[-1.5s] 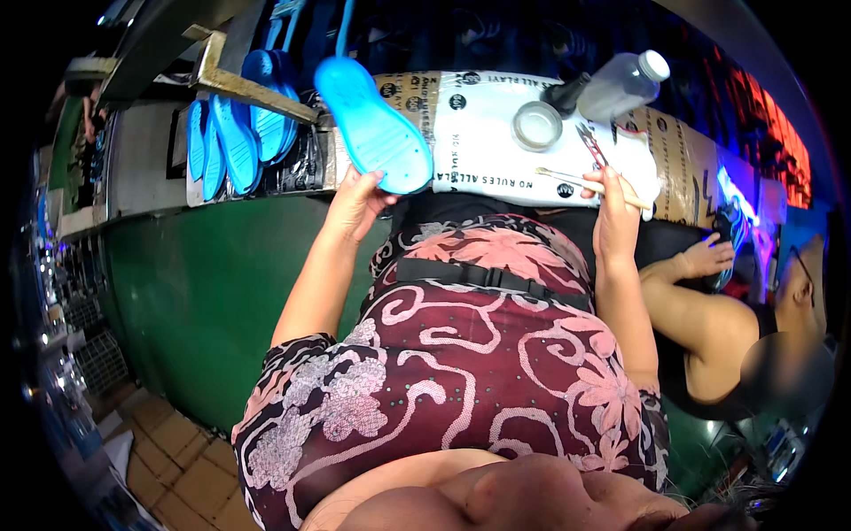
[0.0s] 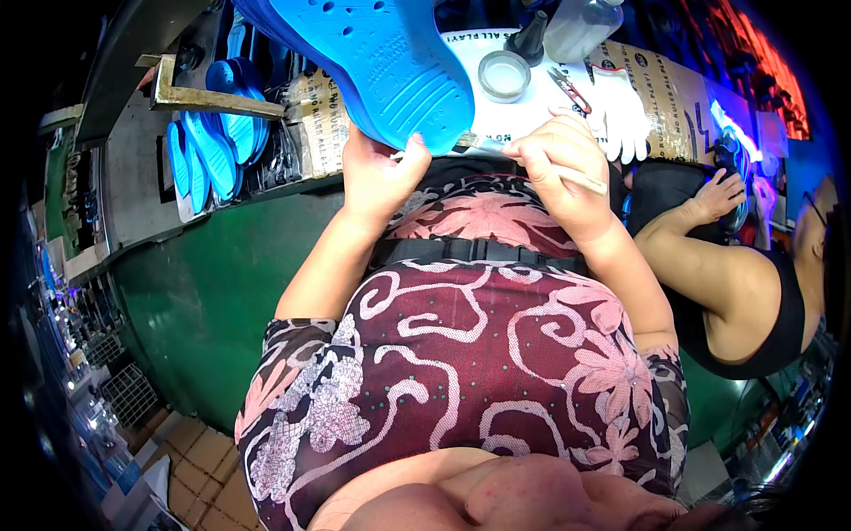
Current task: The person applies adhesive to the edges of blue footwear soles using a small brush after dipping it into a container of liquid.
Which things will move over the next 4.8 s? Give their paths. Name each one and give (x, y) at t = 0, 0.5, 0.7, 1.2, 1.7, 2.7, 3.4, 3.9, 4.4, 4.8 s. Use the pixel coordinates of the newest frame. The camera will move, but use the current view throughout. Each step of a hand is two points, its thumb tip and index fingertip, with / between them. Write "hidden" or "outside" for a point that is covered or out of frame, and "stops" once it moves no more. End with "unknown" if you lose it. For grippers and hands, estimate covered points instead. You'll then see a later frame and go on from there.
small wooden-handled brush: (535, 162) (536, 165) (542, 159) (547, 154) (590, 160) (584, 152) (541, 128) (533, 134) (542, 141) (540, 142)
blue shoe sole: (379, 60) (347, 63) (342, 61) (364, 70) (326, 32) hidden hidden hidden hidden hidden
blue shoe sole: (242, 109) (242, 109) (242, 109) (242, 109) (242, 109) (242, 109) (222, 122) (236, 195) (307, 122) (332, 115)
blue shoe sole: hidden hidden hidden hidden hidden hidden hidden (244, 177) (333, 95) (358, 87)
blue shoe sole: hidden hidden hidden hidden hidden hidden hidden (240, 149) (335, 66) (358, 55)
left hand: (420, 134)/(389, 92) (421, 135)/(401, 100) (419, 133)/(394, 96) (413, 120)/(374, 81) (398, 124)/(362, 79) (480, 17)/(494, 6) (231, 155)/(244, 155) (269, 249)/(265, 232) (335, 200)/(336, 179) (339, 186)/(320, 159)
right hand: (527, 148)/(524, 154) (529, 150)/(521, 158) (540, 146)/(529, 154) (546, 135)/(535, 143) (581, 141)/(567, 146) (593, 137)/(572, 145) (555, 102)/(537, 119) (547, 110)/(529, 126) (558, 119)/(538, 131) (555, 119)/(535, 133)

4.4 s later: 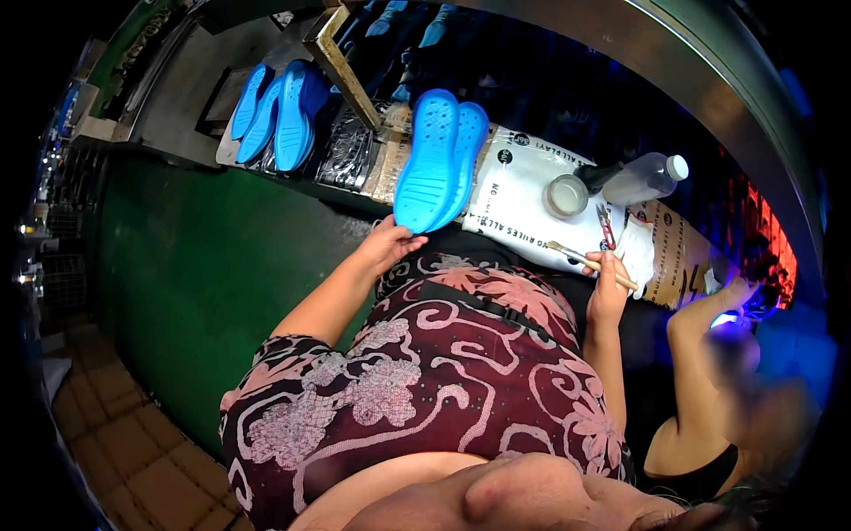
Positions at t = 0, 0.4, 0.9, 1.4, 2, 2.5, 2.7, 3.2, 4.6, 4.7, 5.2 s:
small wooden-handled brush: (592, 264) (588, 264) (593, 262) (590, 262) (593, 272) (598, 275) (600, 274) (619, 278) (591, 289) (599, 285) (598, 286)
blue shoe sole: (428, 162) (446, 168) (450, 168) (450, 168) (450, 168) (450, 168) (451, 169) (484, 131) (518, 155) stops
blue shoe sole: (465, 157) (485, 163) (504, 219) stops
blue shoe sole: (291, 115) (291, 115) (291, 115) (315, 165) (410, 142) (475, 186) stops
blue shoe sole: hidden hidden hidden (342, 143) (426, 122) (432, 127) hidden hidden hidden hidden hidden
blue shoe sole: (479, 135) (495, 137) (497, 136) (497, 136) (497, 136) hidden hidden hidden hidden hidden hidden
left hand: (407, 234)/(411, 216) (414, 224)/(403, 192) (280, 161)/(281, 177) (303, 220)/(298, 200) (363, 189)/(368, 186) (410, 210)/(406, 208) (420, 207)/(419, 202) (519, 220)/(510, 190) (529, 233)/(527, 203) stops
right hand: (609, 254)/(591, 257) (605, 253)/(587, 256) (610, 252)/(592, 255) (607, 252)/(589, 255) (610, 263)/(591, 264) (614, 265)/(595, 265) (617, 264)/(598, 264) (635, 269)/(613, 268) (590, 276)/(585, 280) stops

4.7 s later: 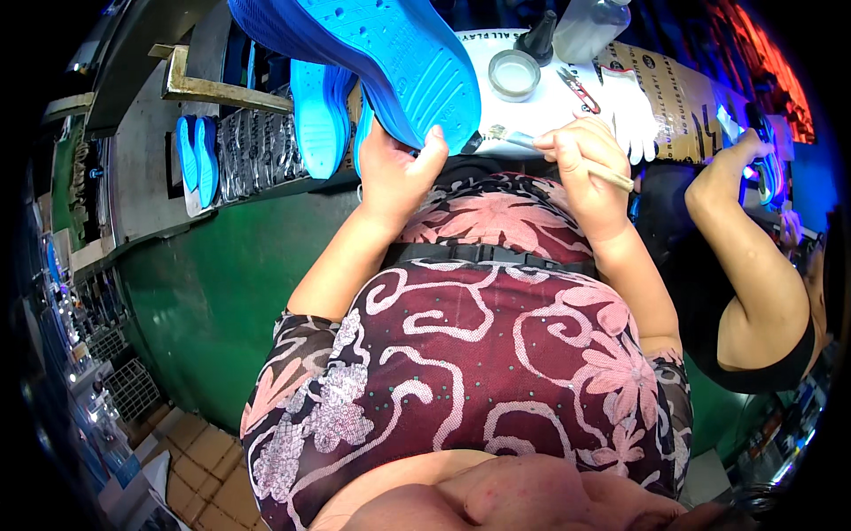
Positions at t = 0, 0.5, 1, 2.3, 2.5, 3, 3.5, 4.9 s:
small wooden-handled brush: (558, 154) (556, 156) (539, 162) (539, 155) (564, 153) (559, 163) (534, 173) (580, 163)
blue shoe sole: (392, 56) (403, 56) (391, 58) (412, 61) (422, 66) (428, 65) (396, 63) hidden
left hand: (439, 129)/(420, 99) (441, 128)/(420, 100) (443, 130)/(425, 105) (441, 123)/(418, 95) (441, 127)/(419, 98) (443, 132)/(422, 101) (447, 132)/(429, 101) outside
right hand: (551, 142)/(546, 149) (546, 144)/(541, 151) (530, 152)/(529, 158) (539, 140)/(533, 147) (558, 135)/(548, 144) (547, 151)/(543, 154) (528, 160)/(525, 166) (586, 142)/(564, 149)

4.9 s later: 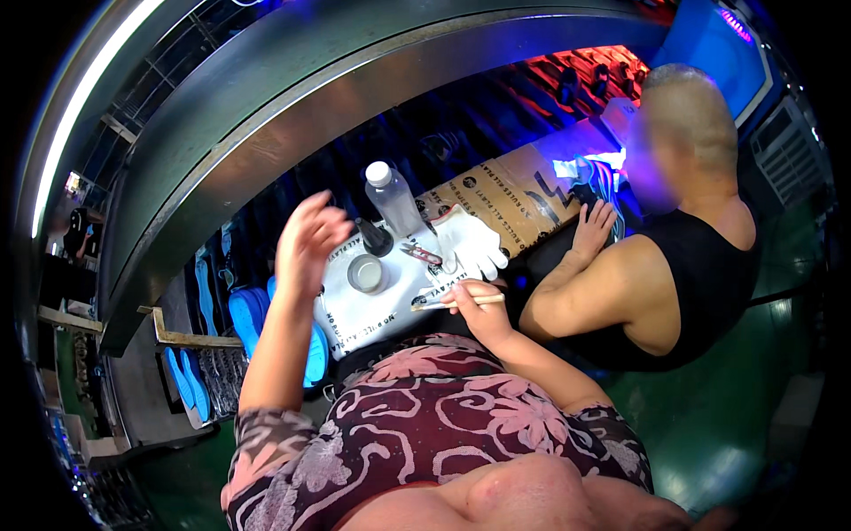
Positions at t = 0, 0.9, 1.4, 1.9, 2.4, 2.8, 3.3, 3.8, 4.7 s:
small wooden-handled brush: (460, 303) (433, 261) (395, 259) (417, 248) (385, 311) (395, 311) (395, 312) (390, 317) (401, 311)
blue shoe sole: (247, 319) (247, 319) (245, 329) (234, 318) (259, 302) (267, 311) (270, 316) (273, 314) (295, 314)
left hand: (309, 215)/(324, 196) (264, 374)/(260, 370) (273, 368)/(279, 356) (296, 341)/(290, 331) (325, 325)/(306, 308) (328, 332)/(311, 316) (330, 334)/(312, 318) (333, 331)/(319, 323) (335, 329)/(313, 309)
right hand: (455, 287)/(447, 300) (426, 249)/(425, 259) (382, 260)/(390, 259) (419, 230)/(410, 242) (375, 303)/(378, 309) (383, 300)/(386, 309) (380, 305)/(384, 309) (377, 310)/(383, 315) (386, 298)/(391, 308)

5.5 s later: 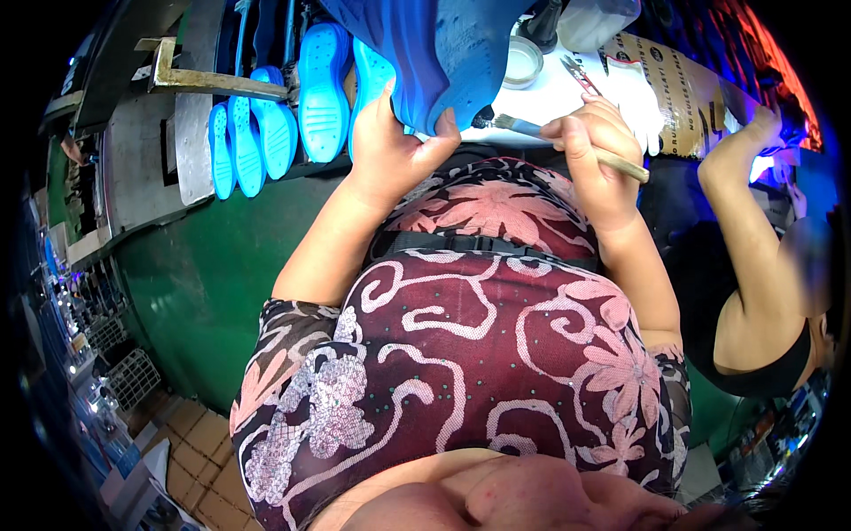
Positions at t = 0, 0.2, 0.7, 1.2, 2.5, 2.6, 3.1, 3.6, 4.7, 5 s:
small wooden-handled brush: (569, 143) (593, 147) (601, 144) (608, 142) (517, 54) (517, 54) (544, 53) (523, 86) (531, 109) (512, 116)
blue shoe sole: (371, 82) (371, 82) (371, 82) (371, 82) (365, 91) (370, 91) (335, 48) (341, 9) (367, 24) (360, 30)
blue shoe sole: (445, 53) (420, 38) (707, 18) hidden hidden hidden hidden hidden hidden hidden
left hand: (449, 118)/(432, 84) (446, 107)/(432, 80) (688, 37)/outside unknown
right hand: (561, 120)/(557, 133) (594, 118)/(579, 133) (638, 131)/(614, 137) (619, 124)/(594, 130) (501, 47)/(506, 50) (502, 46)/(507, 49) (542, 34)/(530, 45) (526, 56)/(505, 74) (512, 85)/(511, 100) (494, 99)/(500, 111)

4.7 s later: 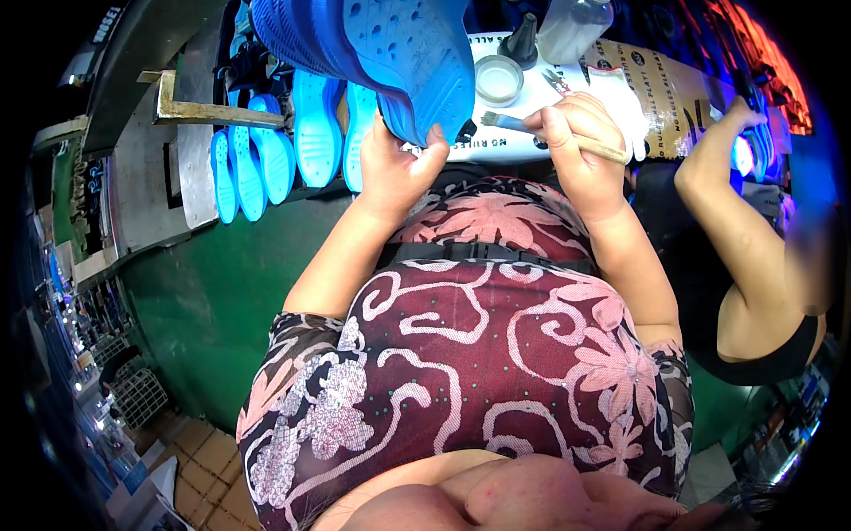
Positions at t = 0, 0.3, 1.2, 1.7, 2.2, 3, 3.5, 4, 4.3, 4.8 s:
small wooden-handled brush: (553, 135) (537, 142) (525, 150) (567, 143) (599, 139) (562, 133) (520, 108) (525, 83) (494, 89) (478, 118)
blue shoe sole: (406, 56) (398, 61) (358, 92) (481, 138) outside hidden hidden hidden hidden hidden
blue shoe sole: (316, 127) (316, 127) (316, 127) (316, 127) (316, 127) (316, 127) (316, 127) (277, 87) (285, 53) (323, 46)
left hand: (439, 129)/(415, 96) (436, 129)/(412, 98) (441, 129)/(424, 96) (428, 135)/(426, 106) (438, 111)/(449, 37) (336, 49)/(332, 47) (285, 158)/(275, 158) (281, 125)/(293, 114) (343, 109)/(341, 94) (373, 113)/(368, 93)
right hand: (537, 115)/(535, 127) (522, 128)/(526, 138) (516, 131)/(519, 143) (525, 125)/(528, 139) (601, 121)/(589, 134) (566, 112)/(546, 123) (522, 88)/(505, 105) (533, 53)/(511, 77) (491, 59)/(477, 81) (462, 101)/(469, 114)

